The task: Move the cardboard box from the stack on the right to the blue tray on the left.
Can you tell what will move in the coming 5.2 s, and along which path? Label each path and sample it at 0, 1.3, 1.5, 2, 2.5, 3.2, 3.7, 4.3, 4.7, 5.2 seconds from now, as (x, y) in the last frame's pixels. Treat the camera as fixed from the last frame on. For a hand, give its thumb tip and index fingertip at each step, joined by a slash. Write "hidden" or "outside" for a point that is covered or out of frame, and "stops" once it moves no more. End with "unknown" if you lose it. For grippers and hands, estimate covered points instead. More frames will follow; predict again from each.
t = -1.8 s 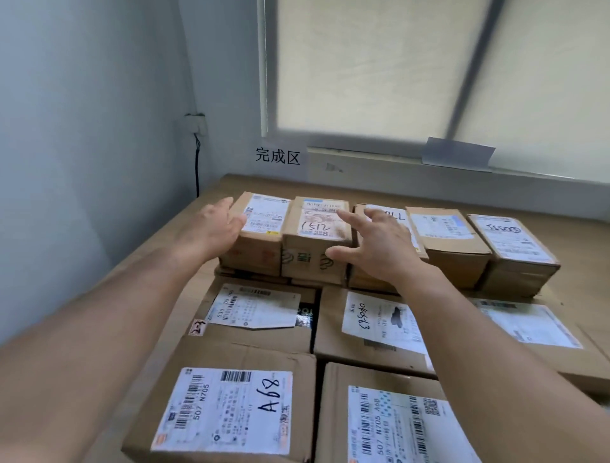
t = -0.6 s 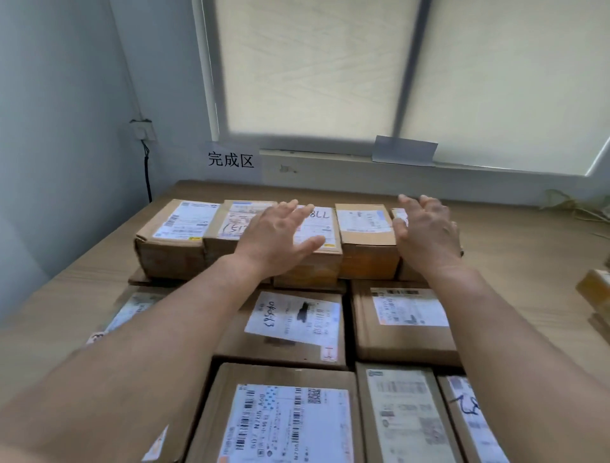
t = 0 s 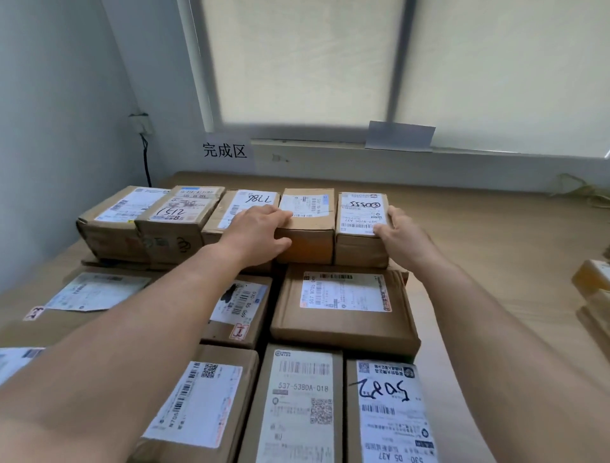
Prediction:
left hand: (291, 236)/(291, 206) (307, 232)/(303, 208) (322, 222)/(315, 193) (432, 254)/(422, 211) outside/(562, 347) outside outside outside outside outside
right hand: (377, 224)/(375, 212) (376, 231)/(381, 211) (382, 224)/(395, 200) (464, 253)/(470, 225) outside outside outside outside outside outside

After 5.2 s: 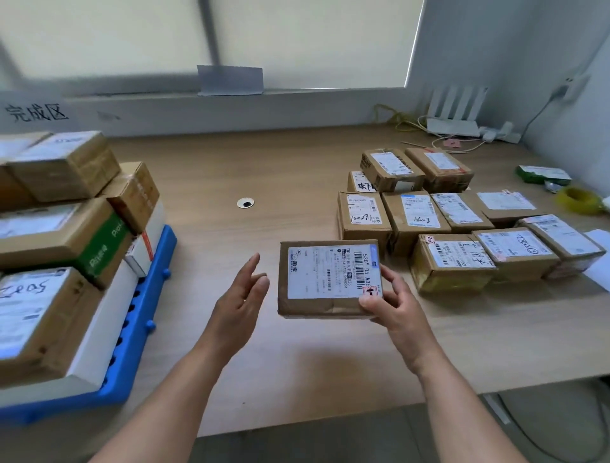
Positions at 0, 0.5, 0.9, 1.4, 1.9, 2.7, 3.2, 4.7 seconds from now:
cardboard box with red QR code print: (330, 279) (233, 248) outside outside outside outside outside outside
left hand: (265, 276)/(259, 249) (153, 298)/(126, 251) outside outside outside outside outside outside
right hand: (360, 301)/(371, 263) (261, 272)/(283, 225) outside/(49, 247) outside outside outside outside outside

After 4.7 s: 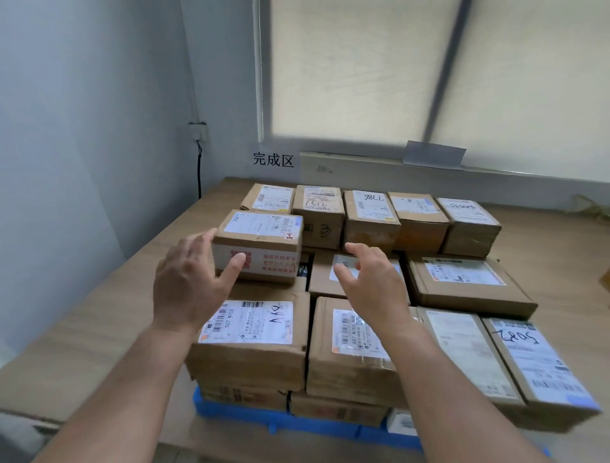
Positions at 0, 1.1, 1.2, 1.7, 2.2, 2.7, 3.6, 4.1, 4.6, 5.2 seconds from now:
left hand: (240, 256)/(214, 235) outside outside outside outside outside outside outside outside outside
right hand: (338, 260)/(346, 239) outside outside outside outside outside outside outside outside outside

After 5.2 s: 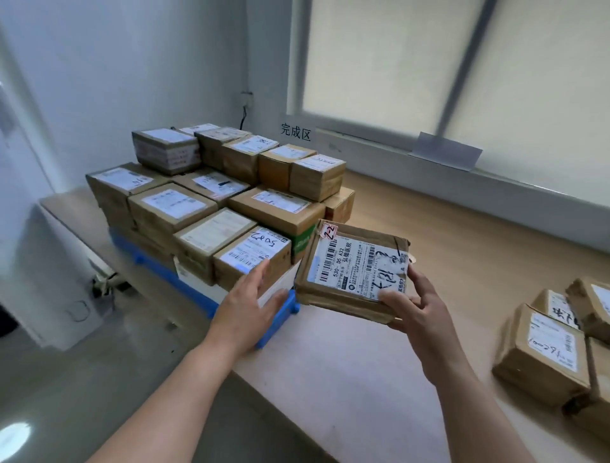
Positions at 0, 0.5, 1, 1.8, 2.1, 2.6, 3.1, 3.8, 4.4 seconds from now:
yellow-taped cardboard box marked 2-2: (354, 271) (253, 207) (215, 168) (191, 147) (184, 146) (171, 142) (170, 141) (167, 140) hidden
left hand: (288, 285)/(268, 251) (200, 222)/(180, 195) (173, 178)/(156, 154) (160, 134)/(166, 123) (164, 131)/(177, 133) (161, 136)/(179, 142) (163, 135)/(180, 135) (214, 182)/(230, 176) (336, 302)/(352, 259)
right hand: (382, 294)/(396, 257) (276, 218)/(294, 194) (234, 175)/(252, 161) (206, 152)/(221, 162) (200, 147)/(213, 169) (190, 148)/(212, 156) (195, 150)/(229, 155) (259, 199)/(275, 191) (366, 316)/(419, 299)

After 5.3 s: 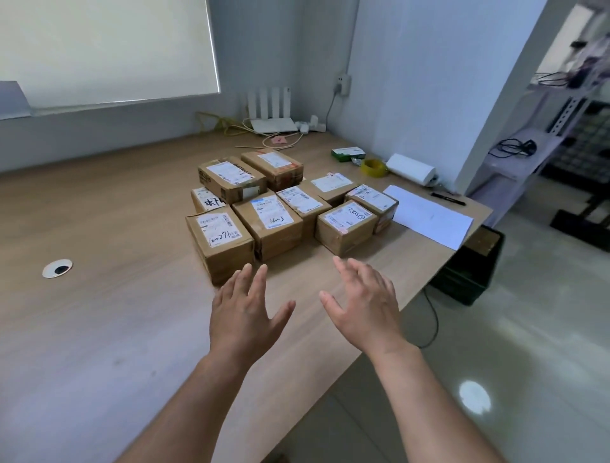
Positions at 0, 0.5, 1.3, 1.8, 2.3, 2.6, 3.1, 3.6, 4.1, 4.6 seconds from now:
cardboard box marked circled 5 and 5082: (347, 226) (347, 226) (349, 221) (346, 238) (343, 246) (321, 248) (254, 257) (41, 377) outside outside
left hand: (293, 293)/(262, 255) (316, 248)/(290, 226) (346, 216)/(332, 217) (340, 230)/(333, 227) (343, 250)/(320, 235) (322, 253)/(294, 237) (219, 300)/(150, 294) outside unknown
right hand: (323, 291)/(336, 259) (352, 244)/(360, 222) (374, 222)/(374, 208) (368, 225)/(363, 222) (369, 240)/(352, 223) (355, 242)/(332, 218) (304, 247)/(270, 217) (125, 368)/(88, 307) outside outside

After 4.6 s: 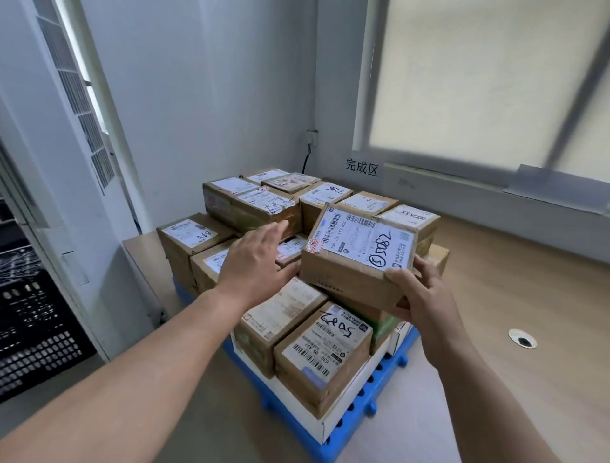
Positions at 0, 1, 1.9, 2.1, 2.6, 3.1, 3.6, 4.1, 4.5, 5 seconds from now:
cardboard box marked circled 5 and 5082: (360, 255) (316, 230) (315, 234) (315, 233) (315, 233) (315, 233) hidden hidden hidden hidden
left hand: (303, 259)/(285, 214) (277, 228)/(283, 187) (271, 212)/(290, 206) (283, 207)/(295, 195) (351, 284)/(359, 264) outside unknown
right hand: (387, 271)/(401, 248) (322, 221)/(328, 239) (324, 218)/(351, 229) (333, 220)/(358, 227) (402, 308)/(425, 283) outside unknown

